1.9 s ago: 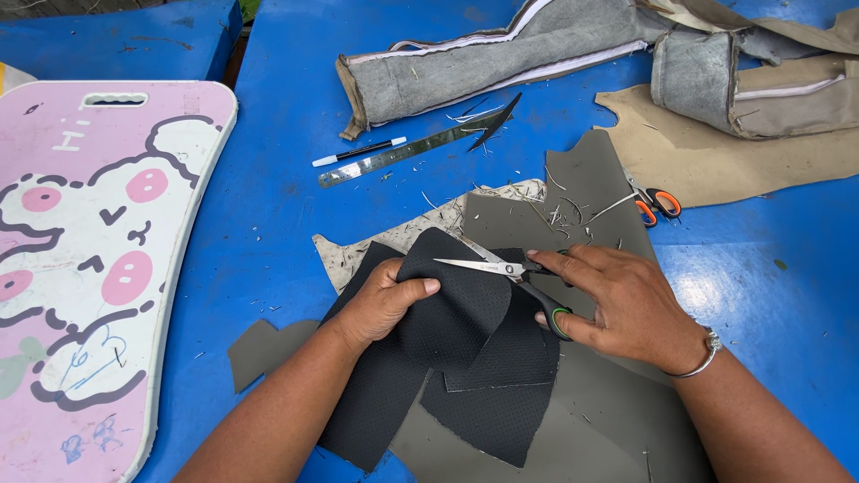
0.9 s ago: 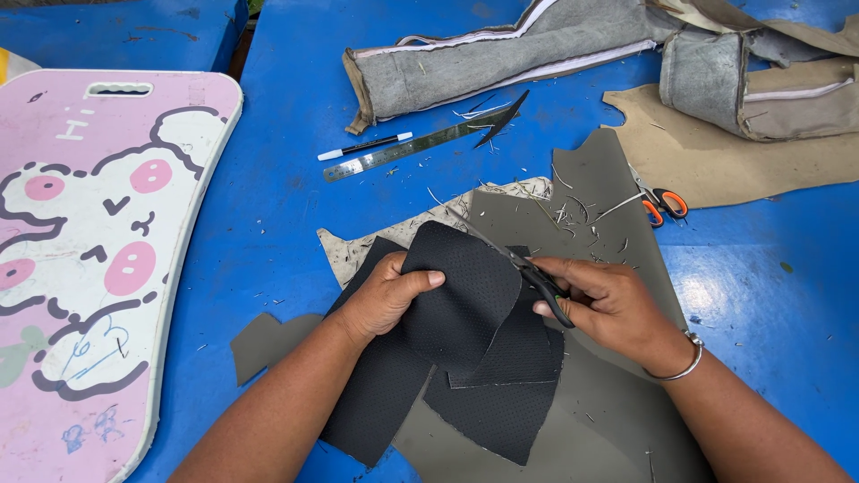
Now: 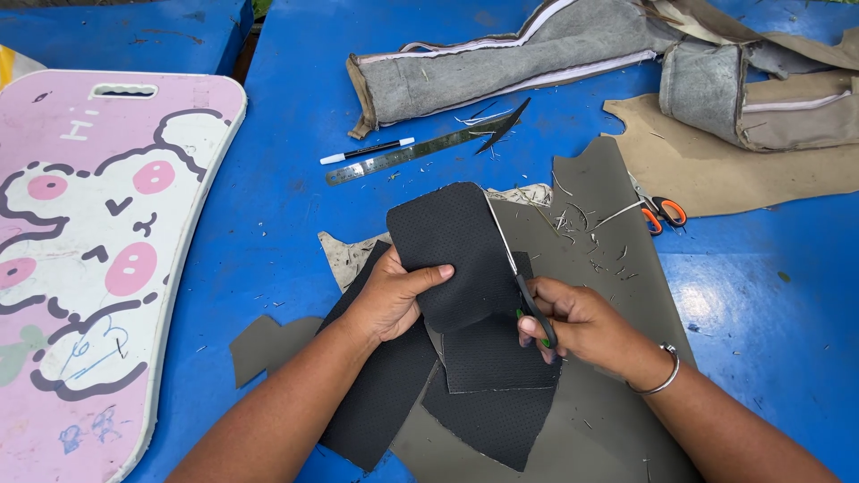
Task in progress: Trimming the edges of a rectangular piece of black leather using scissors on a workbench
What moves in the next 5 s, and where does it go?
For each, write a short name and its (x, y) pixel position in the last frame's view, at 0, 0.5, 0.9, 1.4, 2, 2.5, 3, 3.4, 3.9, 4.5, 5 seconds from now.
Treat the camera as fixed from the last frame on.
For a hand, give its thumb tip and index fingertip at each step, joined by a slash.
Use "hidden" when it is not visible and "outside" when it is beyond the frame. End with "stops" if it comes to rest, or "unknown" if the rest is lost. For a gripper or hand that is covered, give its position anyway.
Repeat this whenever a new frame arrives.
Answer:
rounded rectangular black leather piece: (454, 255) (461, 265) (472, 276) (495, 299) (452, 225) (464, 237) (495, 326) (443, 236) (448, 240) (473, 276) (474, 273)
black and green handled scissors: (517, 275) (519, 273) (550, 247) (550, 240) (529, 256) (538, 246) (575, 242) (532, 257) (513, 274) (526, 260) (554, 239)
left hand: (453, 268)/(442, 241) (463, 281)/(458, 255) (475, 290)/(474, 262) (425, 257)/(472, 278) (433, 240)/(427, 229) (446, 253)/(443, 243) (424, 258)/(488, 294) (432, 248)/(428, 227) (446, 256)/(438, 231) (471, 290)/(471, 267) (447, 282)/(460, 258)
right hand: (519, 324)/(509, 308) (523, 317)/(516, 309) (533, 297)/(530, 259) (550, 286)/(565, 228) (533, 299)/(519, 281) (533, 291)/(527, 278) (534, 297)/(550, 241) (527, 300)/(514, 270) (513, 322)/(505, 302) (525, 308)/(518, 291) (534, 293)/(549, 241)

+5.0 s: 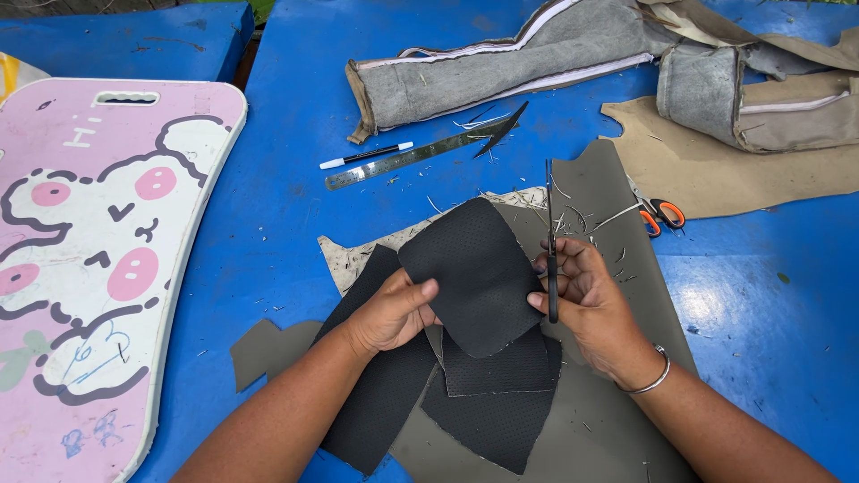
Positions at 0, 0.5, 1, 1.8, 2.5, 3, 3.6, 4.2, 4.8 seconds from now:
rounded rectangular black leather piece: (472, 276) (477, 262) (446, 231) (453, 224) (421, 252) (425, 253) (421, 249) (433, 261) (446, 271)
black and green handled scissors: (552, 241) (562, 234) (520, 263) (536, 241) (498, 278) (496, 284) (496, 287) (508, 283) (509, 312)
left hand: (446, 285)/(458, 262) (448, 263)/(449, 250) (428, 240)/(422, 226) (432, 230)/(423, 214) (403, 267)/(396, 249) (400, 272)/(397, 243) (397, 274)/(390, 241) (407, 286)/(405, 251) (405, 279)/(393, 243)
right hand: (532, 296)/(547, 244) (539, 282)/(553, 244) (514, 312)/(507, 288) (526, 289)/(522, 264) (492, 318)/(486, 295) (501, 320)/(484, 310) (494, 340)/(485, 319) (504, 327)/(500, 324) (502, 342)/(506, 332)

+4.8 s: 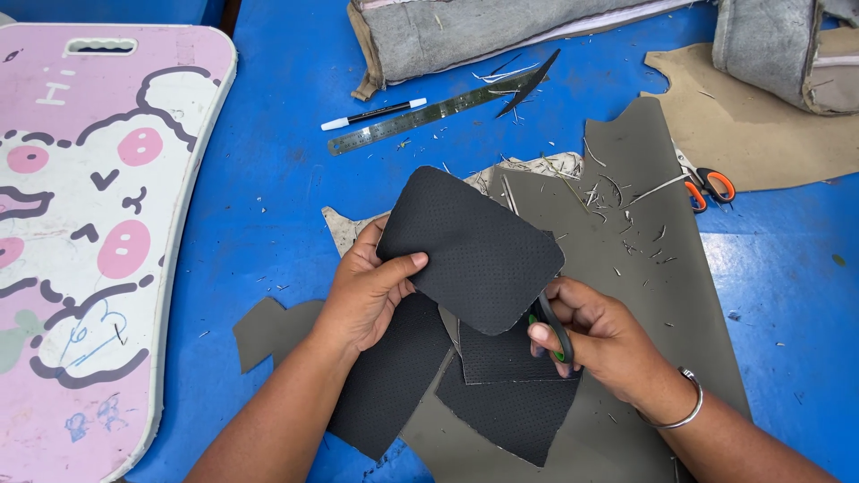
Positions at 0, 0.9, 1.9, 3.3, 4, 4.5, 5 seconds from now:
rounded rectangular black leather piece: (470, 250) (418, 245) (446, 265) (487, 293) (435, 242) (450, 258) (488, 339)
black and green handled scissors: (541, 298) (504, 295) (514, 292) (616, 240) (523, 279) (531, 278) (583, 259)
left hand: (425, 259)/(410, 217) (397, 239)/(388, 213) (444, 290)/(432, 230) (462, 306)/(463, 263) (410, 248)/(393, 220) (426, 262)/(411, 225) (465, 324)/(473, 293)
right hand: (532, 331)/(536, 320) (515, 357)/(497, 313) (518, 349)/(505, 328) (559, 292)/(585, 245) (529, 339)/(512, 303) (533, 336)/(522, 306) (545, 319)/(548, 264)

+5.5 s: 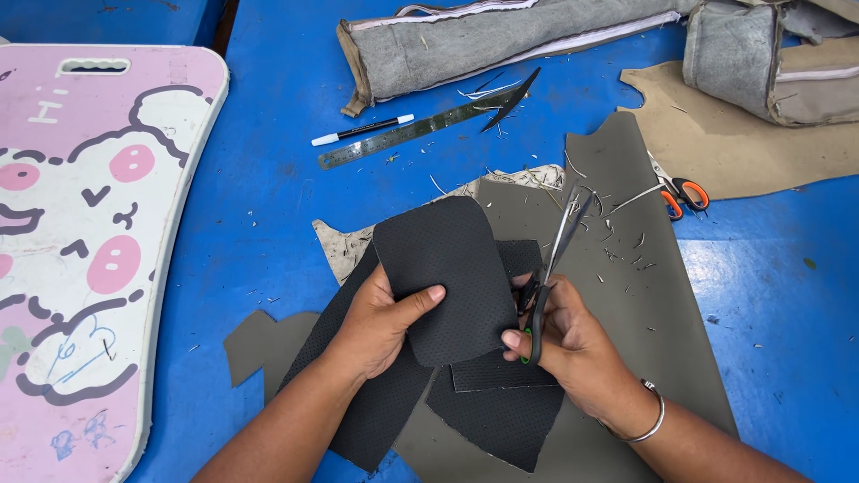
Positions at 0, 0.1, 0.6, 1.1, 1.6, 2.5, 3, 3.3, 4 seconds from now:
rounded rectangular black leather piece: (447, 280) (420, 260) (416, 256) (448, 292) (483, 305) (417, 236) (419, 236) (427, 241) (444, 257)
black and green handled scissors: (546, 278) (519, 287) (496, 306) (517, 288) (608, 249) (507, 283) (511, 283) (515, 277) (529, 274)
left hand: (440, 294)/(430, 250) (414, 274)/(393, 225) (413, 269)/(391, 223) (438, 299)/(433, 255) (398, 267)/(452, 270) (392, 253)/(377, 220) (394, 254)/(377, 219) (397, 257)/(382, 224) (411, 269)/(404, 242)
right hand: (506, 338)/(514, 287) (509, 347)/(503, 299) (499, 361)/(488, 331) (515, 344)/(504, 316) (553, 292)/(568, 254) (513, 338)/(495, 313) (520, 339)/(498, 315) (517, 334)/(504, 314) (529, 329)/(520, 319)

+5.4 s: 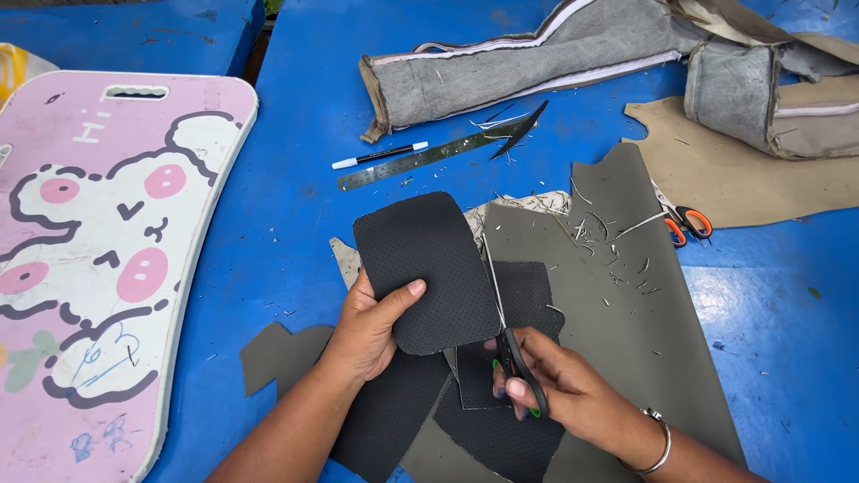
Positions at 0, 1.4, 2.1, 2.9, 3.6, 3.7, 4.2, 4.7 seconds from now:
rounded rectangular black leather piece: (427, 272) (473, 335) (476, 306) (438, 269) (472, 319) (483, 352) (470, 307) (426, 270)
black and green handled scissors: (505, 327) (548, 292) (589, 279) (523, 302) (581, 284) (566, 282) (552, 295) (502, 318)
left hand: (419, 287)/(408, 249) (464, 334)/(467, 299) (450, 309)/(444, 278) (415, 280)/(400, 252) (446, 314)/(445, 284) (460, 341)/(467, 311) (455, 313)/(448, 265) (413, 275)/(400, 238)
right hand: (509, 382)/(485, 349) (534, 346)/(529, 329) (539, 331)/(555, 287) (527, 356)/(509, 326) (535, 338)/(546, 285) (534, 339)/(542, 288) (519, 353)/(524, 305) (502, 372)/(491, 346)

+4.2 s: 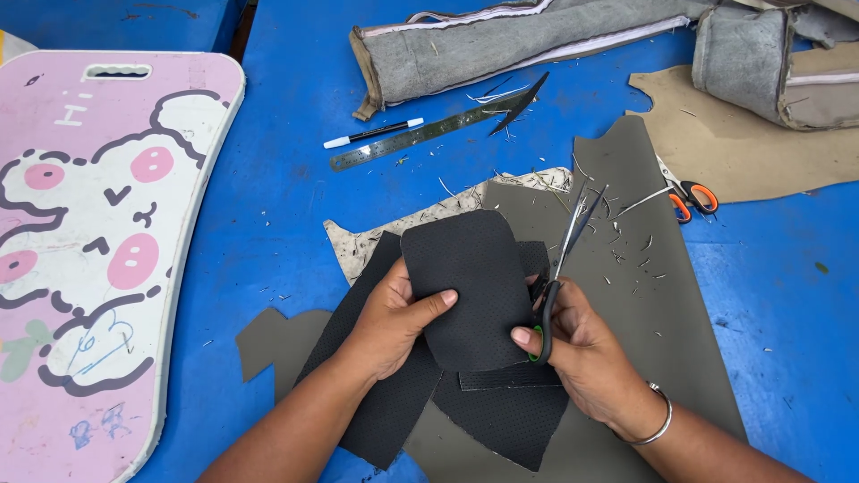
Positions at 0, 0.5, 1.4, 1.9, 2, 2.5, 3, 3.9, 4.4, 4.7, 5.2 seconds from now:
rounded rectangular black leather piece: (468, 290) (423, 253) (444, 268) (447, 272) (449, 273) (455, 277) (452, 277) (450, 269) (451, 270) (462, 284) (445, 298)
black and green handled scissors: (553, 276) (501, 300) (511, 285) (513, 279) (516, 276) (515, 284) (508, 286) (509, 285) (508, 281) (520, 277) (526, 281)
left hand: (453, 296)/(445, 248) (409, 258)/(395, 220) (435, 281)/(420, 229) (442, 278)/(426, 236) (444, 279)/(428, 237) (446, 281)/(433, 238) (447, 281)/(436, 237) (438, 274)/(430, 230) (440, 279)/(434, 239) (453, 290)/(442, 247) (430, 270)/(434, 253)
right hand: (519, 335)/(524, 287) (501, 355)/(490, 329) (512, 336)/(503, 326) (510, 329)/(504, 306) (510, 326)/(506, 301) (515, 325)/(508, 310) (509, 325)/(504, 313) (511, 328)/(515, 333) (512, 331)/(507, 324) (517, 326)/(510, 303) (539, 321)/(517, 303)

